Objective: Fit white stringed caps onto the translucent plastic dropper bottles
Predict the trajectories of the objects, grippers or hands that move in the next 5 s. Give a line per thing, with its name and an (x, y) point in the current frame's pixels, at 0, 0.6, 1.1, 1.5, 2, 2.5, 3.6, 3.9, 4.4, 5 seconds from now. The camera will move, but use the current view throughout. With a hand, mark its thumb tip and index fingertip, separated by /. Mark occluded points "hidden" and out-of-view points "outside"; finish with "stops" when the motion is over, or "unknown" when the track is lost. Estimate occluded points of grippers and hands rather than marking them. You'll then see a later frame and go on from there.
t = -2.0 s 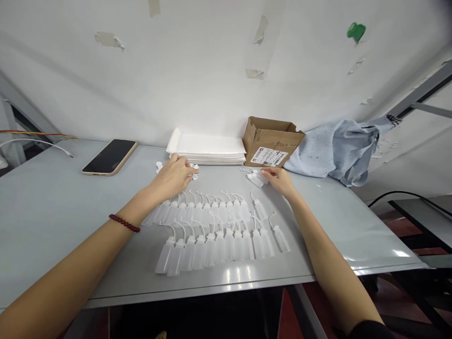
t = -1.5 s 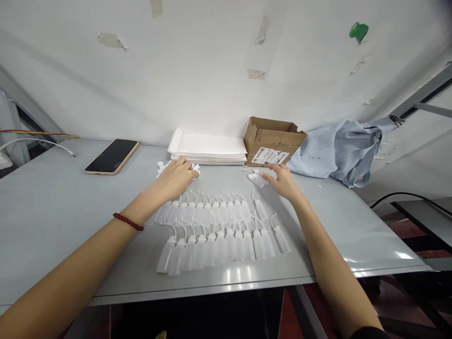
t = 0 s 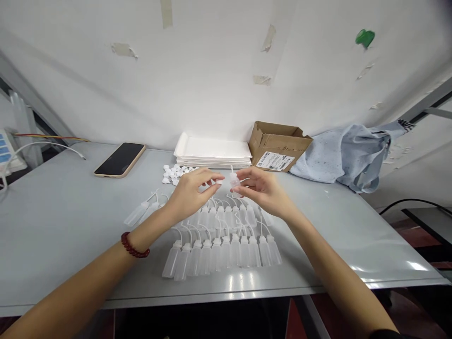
translucent dropper bottle: (235, 184) (230, 198) (231, 193) (233, 192) (232, 195) (231, 197) (233, 192) (234, 195) (238, 198) (240, 203)
small white cap: (220, 183) (219, 180) (222, 181) (224, 183) (221, 181) (222, 183) (226, 189) (227, 190) (230, 194) (231, 198)
left hand: (219, 183)/(224, 179) (223, 183)/(223, 178) (225, 184)/(226, 178) (225, 187)/(229, 182) (224, 185)/(227, 179) (225, 186)/(227, 178) (229, 191)/(227, 186) (230, 193)/(229, 189) (232, 195)/(231, 192) (233, 200)/(235, 199)
right hand: (235, 191)/(236, 181) (230, 199)/(228, 188) (233, 195)/(230, 186) (234, 192)/(233, 182) (236, 193)/(231, 187) (234, 196)/(228, 191) (232, 191)/(229, 187) (228, 194)/(231, 192) (233, 189)/(242, 200) (234, 194)/(245, 201)

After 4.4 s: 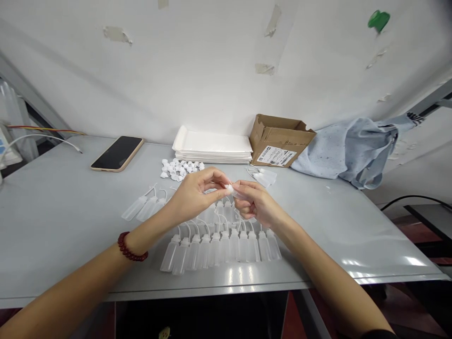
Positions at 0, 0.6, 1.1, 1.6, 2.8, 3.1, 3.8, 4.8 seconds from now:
small white cap: (230, 188) (230, 193) (232, 195) (231, 196) (232, 198) (234, 196) (235, 197) (231, 193)
left hand: (231, 190)/(230, 187) (232, 195)/(234, 194) (234, 196)/(232, 204) (235, 198)/(226, 210) (234, 202)/(228, 208) (232, 201)/(234, 199) (235, 202)/(232, 203) (234, 197)/(227, 209)
right hand: (233, 184)/(242, 195) (233, 188)/(245, 196) (231, 189)/(242, 197) (233, 184)/(242, 196) (235, 182)/(249, 199) (236, 182)/(247, 199) (235, 182)/(251, 199) (232, 187)/(237, 199)

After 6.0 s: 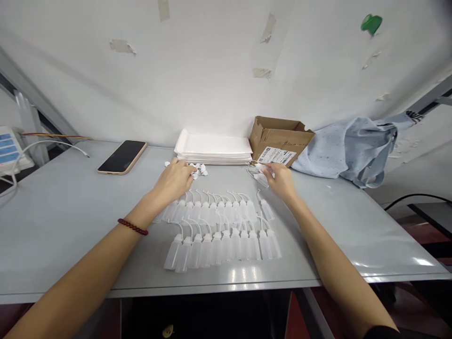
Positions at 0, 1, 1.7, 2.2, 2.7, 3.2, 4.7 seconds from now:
translucent dropper bottle: (266, 209) (266, 209) (271, 209) (262, 183) (243, 193) (243, 199) (245, 204)
small white cap: hidden hidden hidden (209, 172) (231, 191) (234, 195) (234, 198)
left hand: (192, 174)/(195, 172) (196, 181)/(200, 177) (196, 181)/(199, 181) (211, 174)/(208, 173) (236, 194)/(236, 195) (236, 197)/(237, 197) (237, 202)/(238, 200)
right hand: (263, 169)/(262, 168) (269, 169)/(267, 168) (268, 209)/(269, 206) (258, 179)/(255, 182) (239, 185)/(244, 197) (238, 193)/(244, 203) (236, 192)/(242, 208)

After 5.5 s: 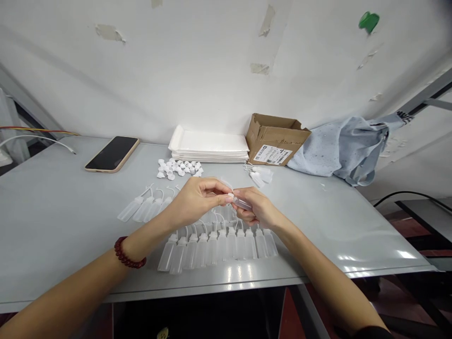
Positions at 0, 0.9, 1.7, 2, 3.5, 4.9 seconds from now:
translucent dropper bottle: (241, 202) (243, 201) (240, 202) (242, 202) (238, 197) (258, 179)
small white cap: (231, 197) (233, 195) (231, 196) (232, 197) (227, 194) (250, 171)
left hand: (235, 198)/(236, 197) (237, 197)/(237, 196) (235, 199)/(230, 206) (234, 200)/(235, 202) (230, 198)/(227, 202) (205, 172)/(208, 170)
right hand: (233, 191)/(238, 207) (236, 189)/(240, 205) (233, 192)/(240, 208) (233, 192)/(241, 208) (234, 183)/(244, 204) (251, 169)/(258, 187)

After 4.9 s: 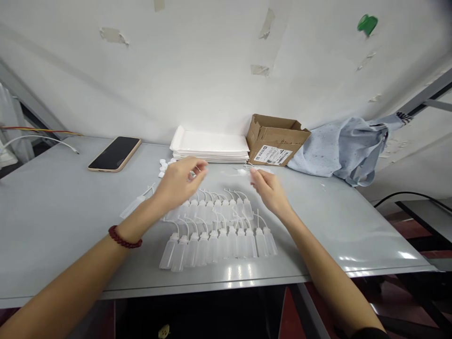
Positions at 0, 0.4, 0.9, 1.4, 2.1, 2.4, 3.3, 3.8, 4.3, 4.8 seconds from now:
translucent dropper bottle: (258, 179) (265, 176) stops
translucent dropper bottle: (270, 241) (270, 241) (270, 241) (270, 241) (270, 241) (272, 240) (222, 193) (229, 189) stops
small white cap: hidden hidden hidden hidden (200, 178) (200, 178) (213, 181) (217, 185) (221, 184) (221, 186)
left hand: (206, 172)/(208, 170) (181, 168)/(183, 171) (194, 180)/(199, 181) (195, 179)/(194, 180) (203, 180)/(200, 181) (204, 180)/(202, 181) (217, 181)/(219, 183) (221, 186)/(223, 189) stops
right hand: (251, 168)/(258, 186) (263, 174)/(264, 174) (264, 176)/(269, 174) (250, 196)/(250, 195) (276, 264)/(265, 231) (277, 256)/(266, 228) (226, 204)/(214, 178) (228, 198)/(218, 178) (229, 191)/(222, 185) (228, 187)/(223, 192)

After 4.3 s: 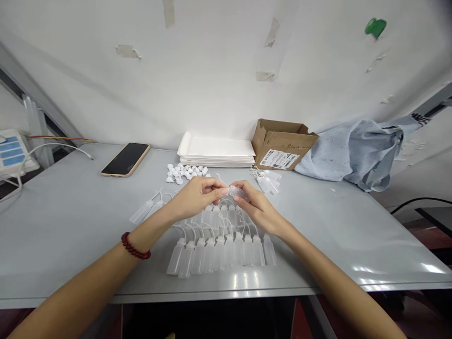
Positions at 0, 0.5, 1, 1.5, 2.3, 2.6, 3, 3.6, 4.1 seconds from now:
right hand: (236, 196)/(229, 191) (235, 193)/(230, 197) (235, 196)/(232, 200) (235, 195)/(232, 200) (234, 196)/(232, 201) (236, 193)/(233, 197) (234, 200)/(233, 197) (235, 201)/(237, 194) (234, 201)/(241, 193)

